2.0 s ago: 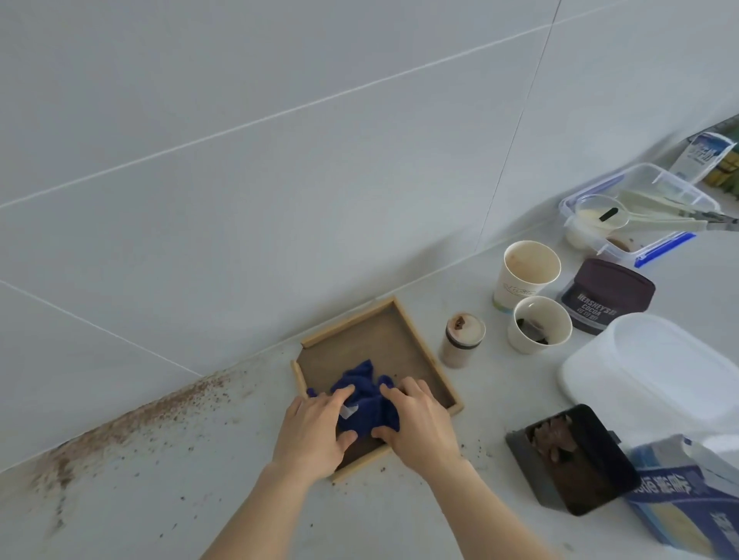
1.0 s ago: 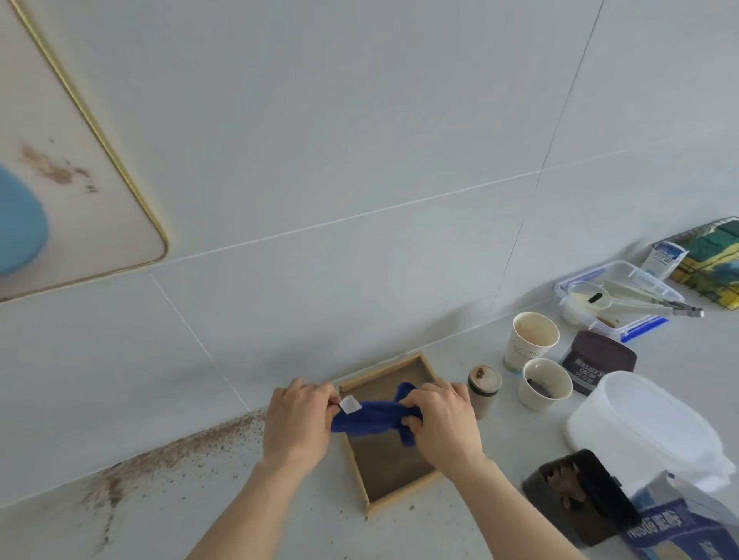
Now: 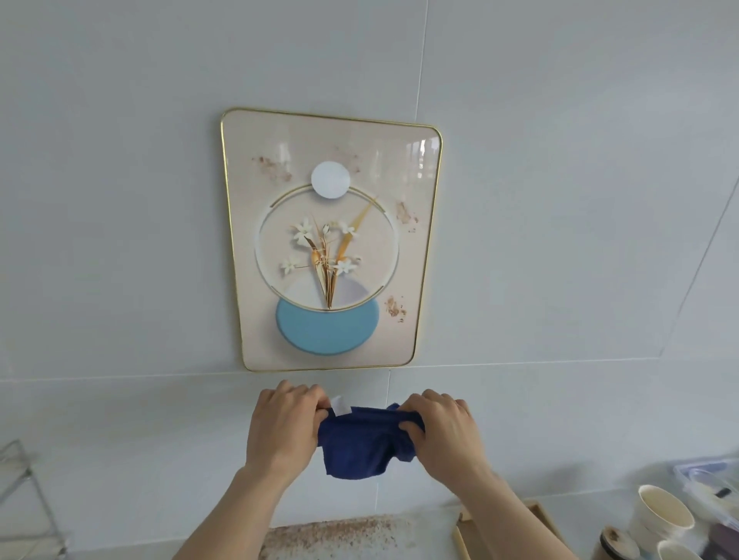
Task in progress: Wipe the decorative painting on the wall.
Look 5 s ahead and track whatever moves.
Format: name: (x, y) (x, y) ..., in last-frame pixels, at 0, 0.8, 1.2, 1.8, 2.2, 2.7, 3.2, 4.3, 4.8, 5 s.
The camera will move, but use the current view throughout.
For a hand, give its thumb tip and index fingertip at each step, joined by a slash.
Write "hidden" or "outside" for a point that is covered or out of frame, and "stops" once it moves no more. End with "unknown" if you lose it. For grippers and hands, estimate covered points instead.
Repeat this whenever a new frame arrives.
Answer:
dark blue cloth: (365, 439) (404, 360) (397, 315) (393, 308) (398, 271) (399, 314) (400, 289) (405, 226) (408, 202) (407, 228)
left hand: (316, 403)/(324, 410) (378, 356)/(384, 332) (365, 305)/(363, 266) (361, 296)/(360, 262) (359, 297)/(360, 262) (358, 296)/(359, 261) (359, 295)/(359, 261) (371, 256)/(365, 211) stops
right hand: (413, 415)/(401, 414) (412, 340)/(430, 333) (409, 326)/(402, 302) (395, 307)/(388, 295) (414, 270)/(400, 258) (414, 316)/(397, 300) (418, 291)/(403, 278) (415, 228)/(406, 216) (423, 201)/(411, 187) (425, 228)/(411, 213)

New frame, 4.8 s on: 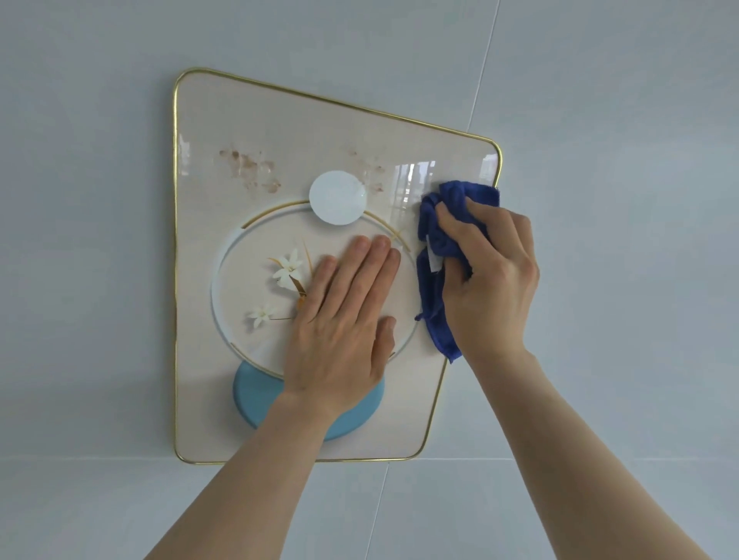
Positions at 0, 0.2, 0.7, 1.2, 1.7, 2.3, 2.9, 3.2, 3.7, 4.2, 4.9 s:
dark blue cloth: (447, 240) (440, 276) (448, 235) (439, 293) (427, 256) (351, 182) (373, 186) (371, 207) (379, 278) (301, 212) (227, 174)
left hand: (385, 307)/(383, 245) (386, 308)/(385, 247) (384, 308)/(383, 244) (383, 311)/(384, 246) (362, 293)/(352, 222) (352, 296)/(321, 225) (352, 297)/(324, 223) (352, 296)/(321, 224) (342, 294)/(321, 223) (278, 276)/(191, 189) (290, 289)/(192, 204)
right hand: (464, 241)/(450, 219) (462, 278)/(445, 256) (465, 239)/(447, 211) (462, 296)/(443, 270) (453, 254)/(433, 211) (366, 170)/(344, 145) (396, 175)/(369, 157) (391, 200)/(367, 178) (402, 277)/(377, 258) (319, 211)/(289, 182) (235, 165)/(218, 149)

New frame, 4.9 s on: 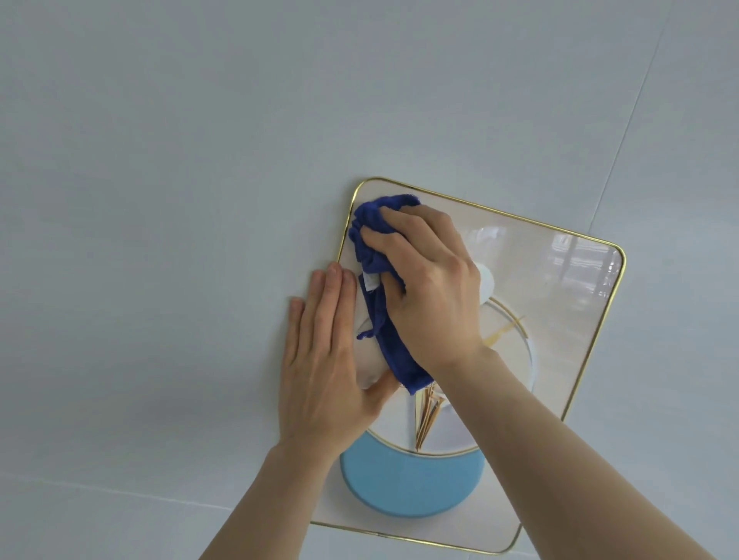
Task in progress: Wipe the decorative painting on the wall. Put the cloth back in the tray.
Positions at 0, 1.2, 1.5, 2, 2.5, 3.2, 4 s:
dark blue cloth: (381, 256) (414, 256) (382, 247) (473, 365) outside outside outside
left hand: (410, 360)/(338, 275) (407, 357)/(340, 273) (406, 351)/(335, 275) (408, 358)/(338, 272) (445, 381)/(398, 297) outside outside
right hand: (392, 251)/(376, 236) (426, 263)/(412, 237) (393, 265)/(375, 248) (497, 370)/(471, 346) (549, 557)/(564, 543) outside outside

